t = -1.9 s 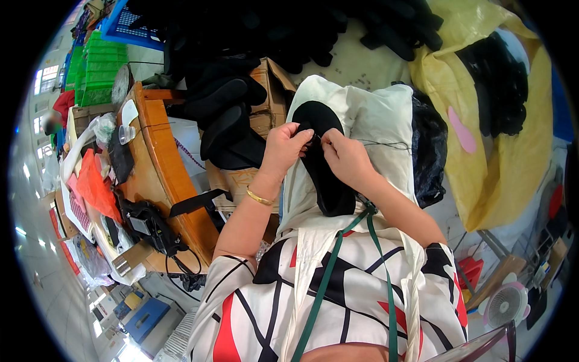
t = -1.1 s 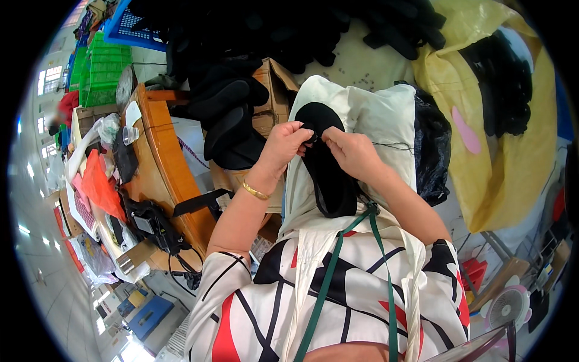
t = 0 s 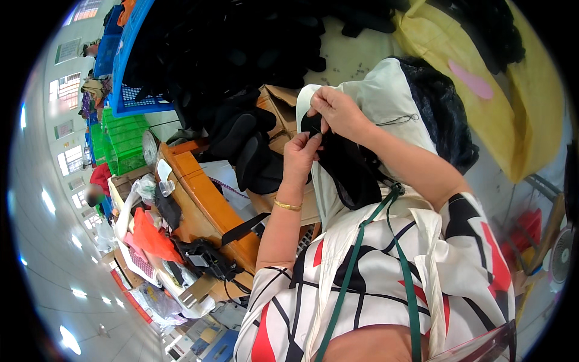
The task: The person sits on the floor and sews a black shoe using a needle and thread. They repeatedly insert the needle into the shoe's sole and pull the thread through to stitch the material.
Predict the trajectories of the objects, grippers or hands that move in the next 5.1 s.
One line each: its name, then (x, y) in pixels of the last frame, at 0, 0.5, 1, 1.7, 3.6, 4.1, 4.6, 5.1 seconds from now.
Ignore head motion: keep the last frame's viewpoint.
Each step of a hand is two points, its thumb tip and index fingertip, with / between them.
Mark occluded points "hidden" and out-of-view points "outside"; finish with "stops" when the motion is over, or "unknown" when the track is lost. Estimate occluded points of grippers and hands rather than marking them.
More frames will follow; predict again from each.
black cloth shoe: (342, 161) (343, 163) (343, 158) (346, 160) (361, 176) (357, 178) (359, 174) (360, 173)
needle with black thread: (319, 127) (312, 121) (512, 63) (319, 94) (450, 133) (359, 144) (408, 109) (495, 96)
left hand: (319, 136)/(320, 140) (321, 137)/(320, 137) (316, 149)/(317, 137) (331, 146)/(317, 128) (358, 147)/(358, 154) (356, 151)/(356, 155) (347, 148)/(349, 153) (353, 148)/(351, 146)
right hand: (313, 103)/(316, 108) (306, 107)/(309, 112) (526, 63)/(524, 64) (320, 98)/(322, 102) (455, 130)/(453, 127) (366, 143)/(367, 141) (414, 91)/(412, 96) (512, 94)/(507, 97)

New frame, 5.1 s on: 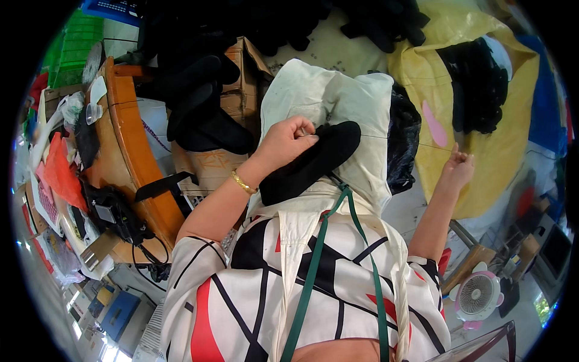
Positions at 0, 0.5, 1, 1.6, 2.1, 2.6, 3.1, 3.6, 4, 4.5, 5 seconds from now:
needle with black thread: (456, 149) (476, 171) (366, 138) (327, 137) (321, 131) (482, 142) (505, 145) (555, 163) (350, 123) (365, 122) (365, 122)
small metal thread snips: (337, 180) (337, 180) (337, 180) (337, 180) (337, 180) (337, 180) (337, 180) (337, 180) (337, 180) (336, 176) (340, 166)
left hand: (315, 136)/(314, 133) (324, 135)/(317, 130) (320, 130)/(314, 132) (317, 141)/(316, 146) (321, 139)/(320, 142) (323, 142)/(321, 141) (325, 134)/(321, 133) (329, 133)/(325, 135) (321, 124)/(317, 126) (322, 125)/(322, 128) (322, 125)/(322, 127)
right hand: (471, 155)/(467, 156) (487, 172)/(485, 174) (373, 146)/(375, 137) (340, 145)/(338, 139) (330, 130)/(330, 127) (494, 149)/(492, 151) (524, 156)/(520, 153) (556, 155)/(554, 149) (364, 141)/(356, 135) (332, 185)/(345, 180) (345, 176)/(344, 162)

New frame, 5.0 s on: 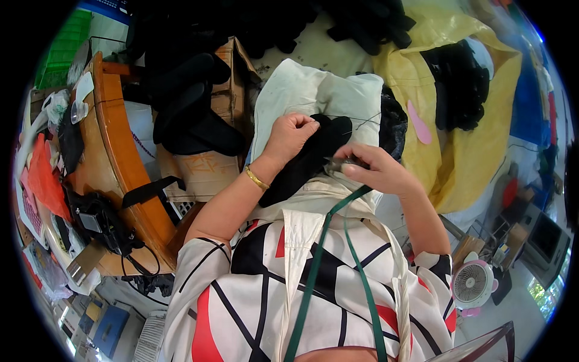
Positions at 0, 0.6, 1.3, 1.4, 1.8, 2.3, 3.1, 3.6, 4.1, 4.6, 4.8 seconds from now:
black cloth shoe: (308, 160) (304, 165) (304, 165) (304, 165) (304, 161) (313, 162) (318, 129) (347, 124) hidden hidden hidden
needle with black thread: (358, 120) (356, 119) (356, 118) (356, 118) (358, 119) (354, 145) (373, 123) (384, 132) (418, 141) (365, 151) (351, 155)
small metal thread snips: (337, 163) (327, 134) (327, 134) (327, 135) (325, 169) (329, 184) stops
black leaf-shaped bow ornament: hidden hidden hidden hidden hidden hidden hidden hidden hidden (318, 143) (307, 124)
left hand: (316, 124)/(315, 126) (315, 126)/(312, 128) (314, 125)/(312, 129) (314, 125)/(312, 128) (315, 124)/(314, 124) (313, 150)/(312, 147) (337, 148)/(331, 144) (326, 149)/(326, 136) (295, 125)/(294, 121) (317, 150)/(313, 142) (320, 131)/(312, 130)
right hand: (345, 172)/(342, 159) (332, 141)/(343, 138) (331, 139)/(340, 138) (331, 138)/(340, 139) (325, 162)/(338, 153) (365, 152)/(368, 149) (365, 131)/(377, 139) (388, 137)/(377, 142) (423, 148)/(415, 141) (368, 157)/(364, 153) (352, 161)/(350, 156)

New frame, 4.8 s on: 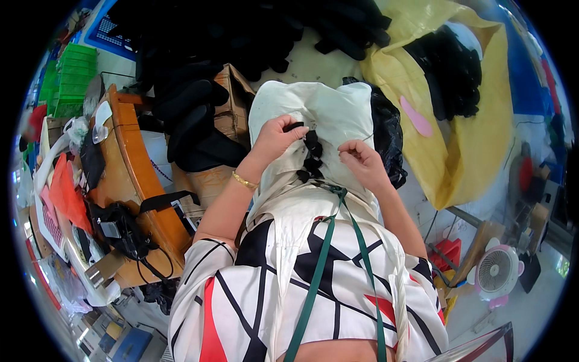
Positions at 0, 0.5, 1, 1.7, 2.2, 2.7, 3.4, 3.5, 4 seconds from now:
needle with black thread: (341, 149) (328, 133) (334, 134) (336, 144) (343, 139) (326, 157) (322, 167) stops
black leaf-shaped bow ornament: (297, 128) (314, 130) (310, 129) (315, 145) (316, 154) (316, 160) (318, 171) (317, 173) (314, 177)
left hand: (308, 132)/(302, 133) (294, 121)/(303, 133) (311, 138)/(315, 140) (308, 149)/(312, 139) (310, 158)/(315, 145) (310, 164)/(315, 153) (311, 176)/(317, 165) (310, 177)/(317, 166) (309, 180)/(314, 165)
right hand: (343, 155)/(341, 151) (326, 133)/(325, 135) (325, 148)/(327, 138) (342, 139)/(339, 123) (342, 147)/(343, 127) (337, 159)/(334, 156) (339, 168)/(328, 166) (338, 169)/(327, 167) (328, 173)/(323, 174)

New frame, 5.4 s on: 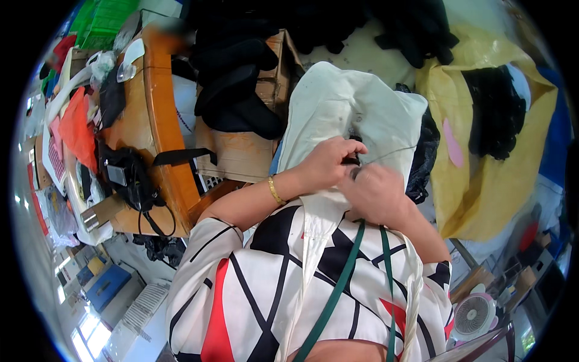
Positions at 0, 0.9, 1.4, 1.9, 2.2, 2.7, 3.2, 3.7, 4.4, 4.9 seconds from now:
black cloth shoe: (226, 87) (226, 87) (221, 94) (266, 64) (316, 134) (311, 133) (323, 133) stops
needle with black thread: (357, 168) (376, 143) (373, 143) (398, 136) (393, 138) (375, 131) (334, 133) (343, 136) stops
black leaf-shaped bow ornament: (352, 161) (361, 147) (363, 147) (384, 130) (384, 131) (365, 125) (328, 153) (337, 150) stops
left hand: (356, 170)/(362, 153) (352, 149)/(352, 143) (235, 88)/(224, 79) (235, 82)/(232, 76) (282, 148)/(283, 143) (337, 154)/(333, 142) (334, 140)/(334, 138) (334, 131)/(331, 134) (335, 134)/(331, 135) (333, 136)/(334, 139)
right hand: (352, 184)/(351, 180) (384, 150)/(386, 140) (374, 148)/(376, 148) (397, 136)/(392, 135) (398, 139)/(393, 139) (379, 132)/(374, 133) (334, 148)/(333, 145) (351, 146)/(348, 144) (348, 148)/(345, 146) (344, 148)/(344, 147)

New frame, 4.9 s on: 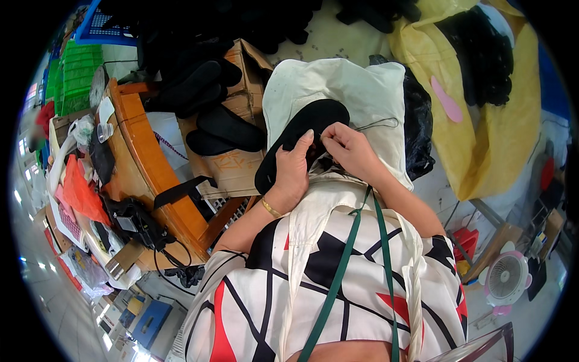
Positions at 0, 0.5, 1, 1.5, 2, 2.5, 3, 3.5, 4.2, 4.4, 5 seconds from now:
black cloth shoe: (299, 136) (298, 137) (295, 137) (289, 143) (300, 124) (323, 101) (343, 124) (341, 124) (338, 124) stops
needle with black thread: (319, 135) (318, 135) (313, 127) (326, 122) (361, 105) (497, 117) (478, 154) (426, 144) (344, 133) (339, 144) (338, 144)
black leaf-shaped bow ornament: (318, 148) (316, 149) (315, 147) (311, 145) (319, 134) (325, 135) (330, 136) (326, 142) (330, 144) stops
left hand: (310, 135)/(314, 136) (309, 132)/(309, 137) (313, 132)/(315, 134) (325, 143)/(326, 143) (334, 136)/(328, 138) (334, 136)/(323, 127) (343, 146)/(329, 137) (334, 147)/(332, 141) (327, 140)/(331, 141) stops
right hand: (326, 142)/(326, 142) (326, 145)/(324, 140) (321, 137)/(325, 129) (326, 129)/(328, 127) (351, 103)/(350, 109) (507, 122)/(504, 128) (492, 147)/(489, 149) (441, 131)/(439, 127) (350, 145)/(348, 138) (348, 153)/(345, 146) (347, 153)/(345, 146)

